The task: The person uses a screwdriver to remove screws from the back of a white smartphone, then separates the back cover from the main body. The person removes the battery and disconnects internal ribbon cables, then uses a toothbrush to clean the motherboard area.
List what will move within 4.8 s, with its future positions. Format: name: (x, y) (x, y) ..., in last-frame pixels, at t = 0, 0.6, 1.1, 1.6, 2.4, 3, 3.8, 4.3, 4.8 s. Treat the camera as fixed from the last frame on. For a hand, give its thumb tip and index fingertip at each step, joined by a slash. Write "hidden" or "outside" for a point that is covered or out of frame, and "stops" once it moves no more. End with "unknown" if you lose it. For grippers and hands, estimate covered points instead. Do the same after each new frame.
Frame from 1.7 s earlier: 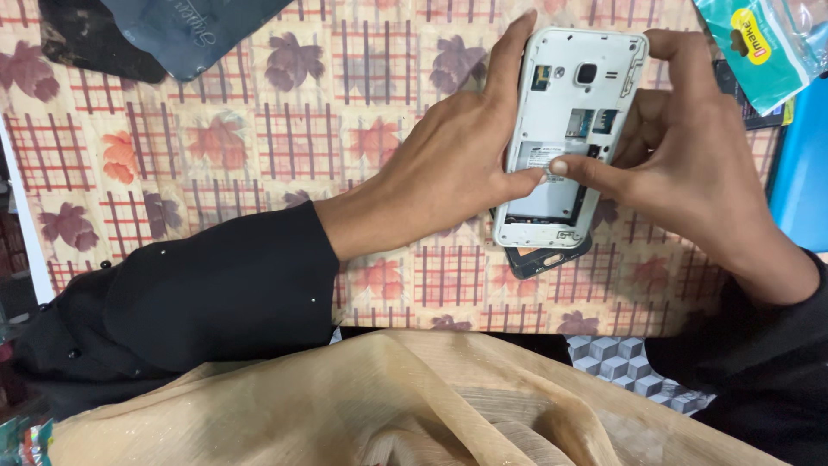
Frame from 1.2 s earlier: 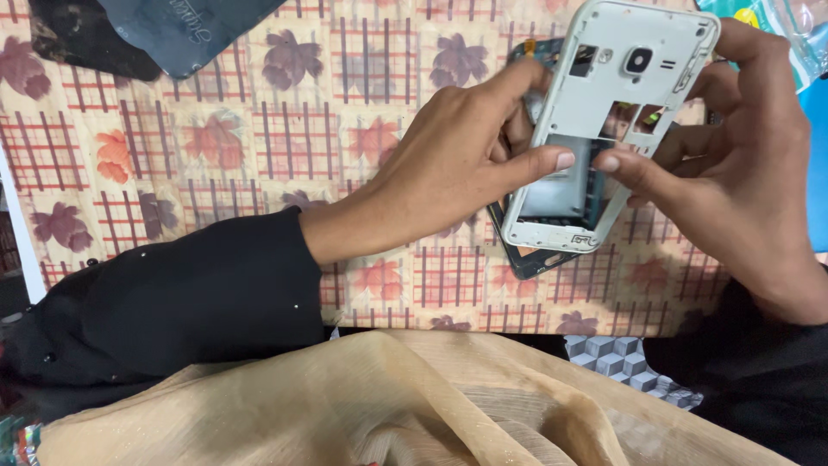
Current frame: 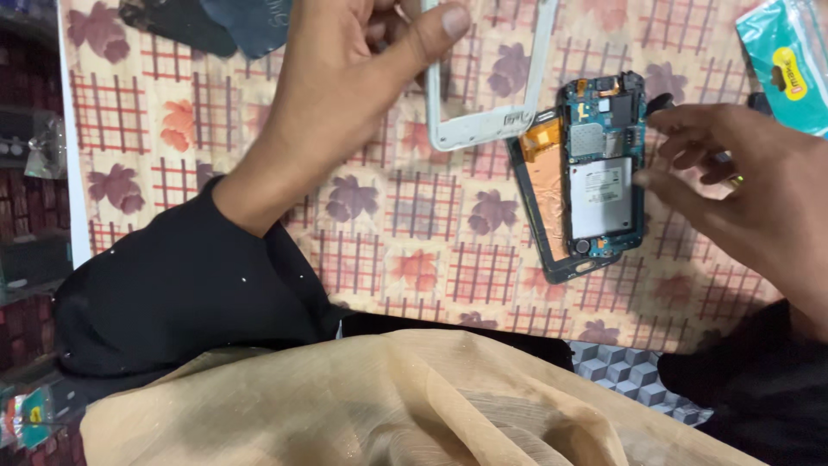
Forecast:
white phone housing: (492, 65) (469, 97) (485, 82) (485, 86) (491, 117) (684, 18) hidden hidden (403, 0)
black phone midframe with white label: (603, 172) (603, 172) (603, 172) (603, 172) (603, 172) (603, 172) (567, 214) (570, 219) (593, 208)
blue motherboard with silver shield: (604, 120) (604, 120) (604, 120) (604, 120) (604, 120) (604, 120) (558, 164) (573, 179) (594, 162)
small blue L-shaped circuit board: (621, 242) (621, 242) (621, 242) (621, 242) (621, 242) (621, 242) (602, 264) (598, 283) (606, 278)
left hand: (455, 28)/(446, 22) (448, 146)/(453, 103) outside/(348, 25) (403, 4)/(370, 3) (465, 93)/(459, 64) outside/(412, 7) unknown
right hand: (642, 173)/(657, 119) (560, 174)/(577, 128) (589, 124)/(594, 119) (588, 120)/(597, 119) (618, 91)/(599, 79) (686, 65)/(701, 47) (560, 213)/(567, 117) (539, 243)/(568, 130) (605, 260)/(631, 105)

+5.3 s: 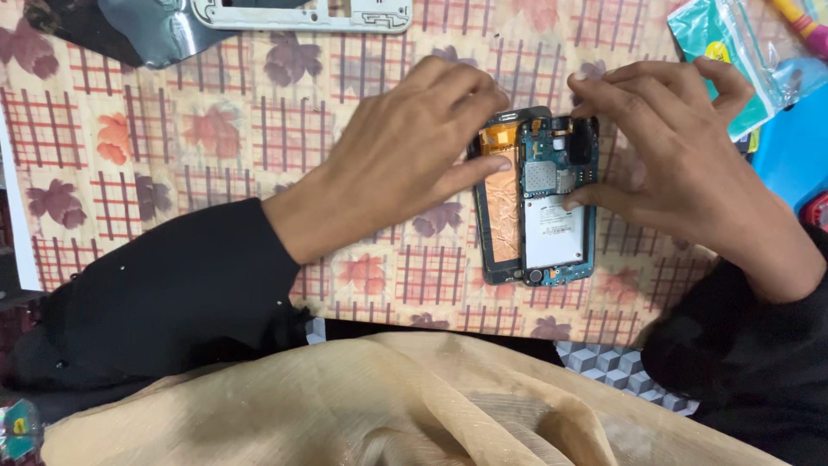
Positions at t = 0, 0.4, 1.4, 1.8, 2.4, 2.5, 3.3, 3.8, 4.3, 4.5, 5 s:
black phone midframe with white label: (558, 203) (550, 195) (527, 191) (528, 190) (522, 194) (520, 192) (506, 194) (496, 182) (492, 180) (503, 186) (507, 189)
phone display with copper backing: (502, 198) (494, 191) (471, 183) (470, 183) (454, 210) stops
blue motherboard with silver shield: (558, 160) (547, 151) (533, 145) (533, 145) (545, 140) (544, 138) (644, 81) (617, 62) stops
small blue L-shaped circuit board: (571, 272) (563, 267) (565, 226) (563, 223) (548, 236) (546, 231) (511, 252) (499, 251) (498, 241) (507, 245) (507, 263)
left hand: (496, 167)/(491, 101) (480, 152)/(480, 116) (470, 138)/(460, 111) (474, 149)/(463, 104) (513, 176)/(551, 68) (514, 176)/(555, 68) (588, 85)/(586, 53) (559, 64)/(572, 42) (574, 93)/(592, 35) (543, 115)/(556, 67) (493, 158)/(505, 95)
right hand: (577, 211)/(578, 88) (582, 128)/(581, 105) (551, 266)/(524, 257) (550, 284)/(523, 251) (551, 291)/(522, 259) (558, 289)/(524, 255) (553, 267)/(527, 242) (513, 264)/(517, 234) (516, 249)/(517, 227) (523, 253)/(519, 232) (503, 284)/(514, 256)

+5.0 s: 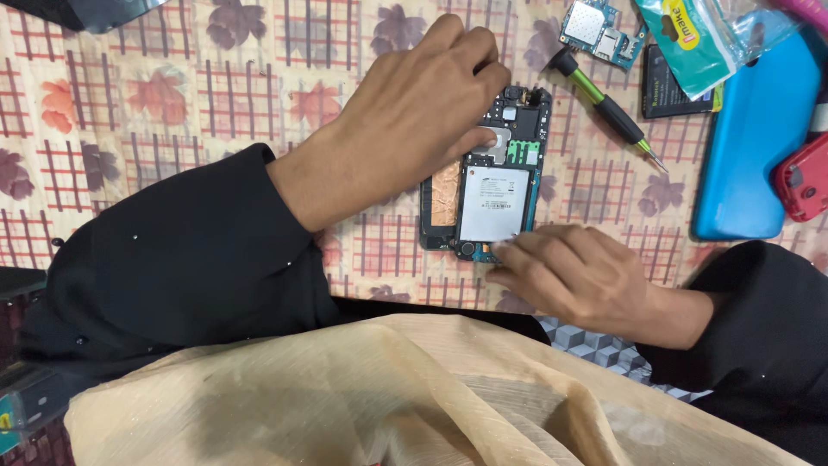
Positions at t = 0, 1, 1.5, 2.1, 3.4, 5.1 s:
black phone midframe with white label: (499, 173) (512, 160) (512, 4) outside (551, 19) (611, 24)
small blue L-shaped circuit board: (502, 251) (529, 278) (565, 223) (577, 234) stops
yellow and pink toothbrush: (807, 10) (807, 10) (807, 10) (807, 10) (577, 241) hidden
left hand: (486, 143)/(497, 77) (512, 118)/(502, 59) outside (466, 18)/(448, 5) (428, 104)/(476, 62) (502, 38)/outside
right hand: (498, 272)/(508, 244) (514, 281)/(528, 263) (559, 214)/(603, 194) (672, 134)/(689, 121) (624, 246)/(624, 232) (657, 70)/outside

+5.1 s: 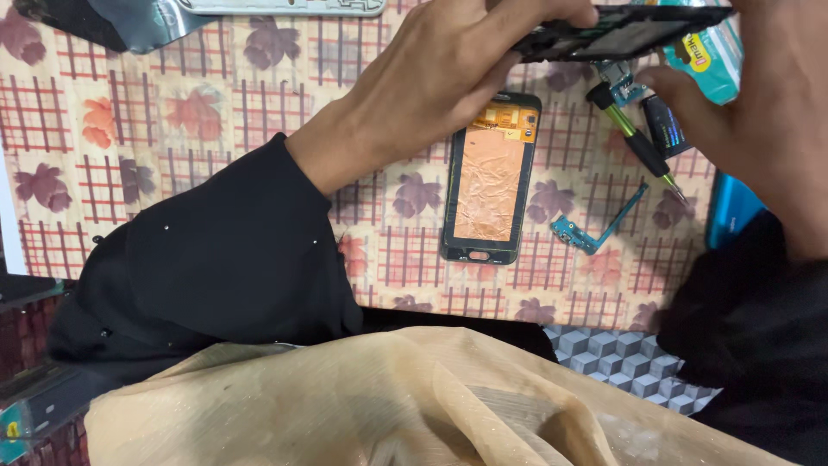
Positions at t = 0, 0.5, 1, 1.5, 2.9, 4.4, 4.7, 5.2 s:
black phone midframe with white label: (621, 32) (658, 103) (568, 166) (562, 181) (566, 186) (517, 206) (518, 199) (517, 194)
phone display with copper backing: (490, 177) (490, 177) (486, 199) (481, 203) (479, 211) (447, 263) hidden hidden
blue motherboard with silver shield: (621, 82) (621, 82) (621, 82) (621, 82) (621, 82) (621, 82) (621, 82) (633, 51)
left hand: (513, 45)/(571, 9) (490, 90)/(505, 66) (518, 121)/(505, 103) (522, 107)/(512, 98) (520, 133)/(511, 120) (480, 212)/(519, 99) (473, 226)/(499, 96) (469, 221)/(485, 98)
right hand: (669, 77)/outside (676, 140)/(712, 94) (584, 198)/(613, 113) (582, 204)/(614, 123) (586, 208)/(635, 100) (514, 302)/(498, 259) (643, 186)/(629, 154) (657, 112)/(662, 80)

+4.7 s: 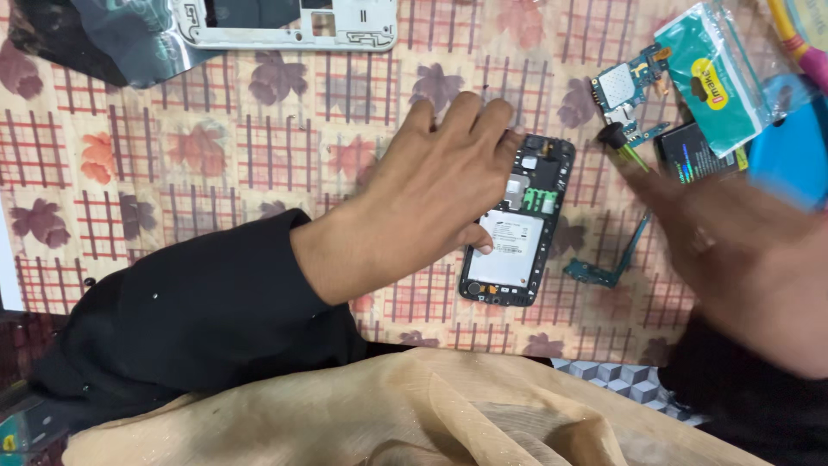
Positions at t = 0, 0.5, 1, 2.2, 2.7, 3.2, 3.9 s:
blue motherboard with silver shield: (630, 91) (624, 89) (624, 78) (619, 90) (569, 188) (563, 101) (550, 117)
yellow and pink toothbrush: (802, 49) (802, 49) (802, 49) (802, 49) (802, 49) (802, 49) (566, 398)
teal and clear plastic packet: (719, 78) (719, 78) (719, 78) (719, 78) (719, 78) (719, 78) (673, 80)
left hand: (474, 248)/(498, 126) (469, 243)/(485, 127) (476, 228)/(546, 112) (479, 177)/(535, 89) (554, 166)/(575, 128) (526, 81)/(543, 27) (522, 97)/(532, 53)
right hand: (636, 211)/(622, 181) (645, 141)/(650, 112) (637, 135)/(655, 115) (641, 130)/(664, 96) (592, 209)/(625, 186) (681, 157)/(711, 121) (658, 240)/(664, 191)

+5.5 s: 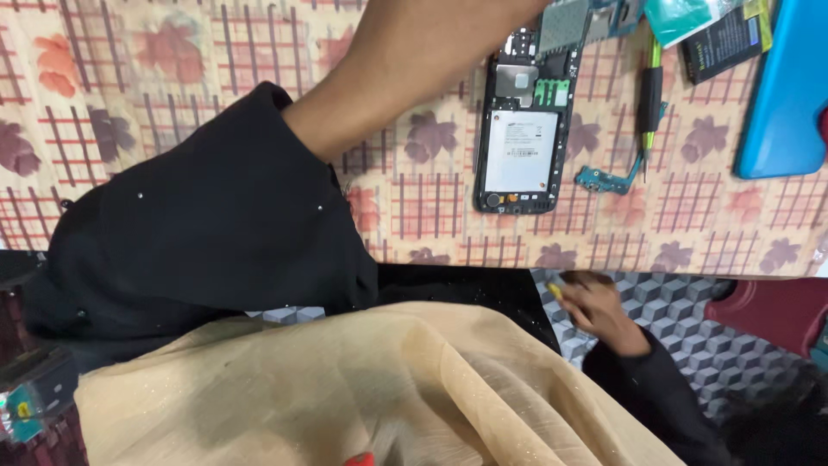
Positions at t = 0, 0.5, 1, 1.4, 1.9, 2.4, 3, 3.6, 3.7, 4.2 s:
blue motherboard with silver shield: (582, 22) (551, 78) (559, 69) (559, 71) (543, 95) (528, 97) (525, 93) (519, 95) stops
yellow and pink toothbrush: (556, 293) (668, 97) (633, 116) (697, 34) (589, 121) (550, 129) (547, 131) (538, 134) (538, 132) (531, 137)
left hand: outside/(508, 9) (542, 50)/(551, 26) (536, 43)/(543, 16) (537, 47)/(545, 9) (512, 31)/outside (484, 47)/(487, 30) (484, 59)/(485, 40) (492, 62)/(489, 38) (492, 62)/(489, 37) (489, 75)/(483, 32)
right hand: (561, 308)/(559, 295) (740, 128)/(703, 103) (728, 110)/(689, 96) (639, 134)/(675, 24) (576, 143)/(576, 97) (581, 142)/(568, 97) (576, 137)/(569, 93) (570, 145)/(554, 92) (573, 144)/(553, 95) (572, 137)/(547, 100)

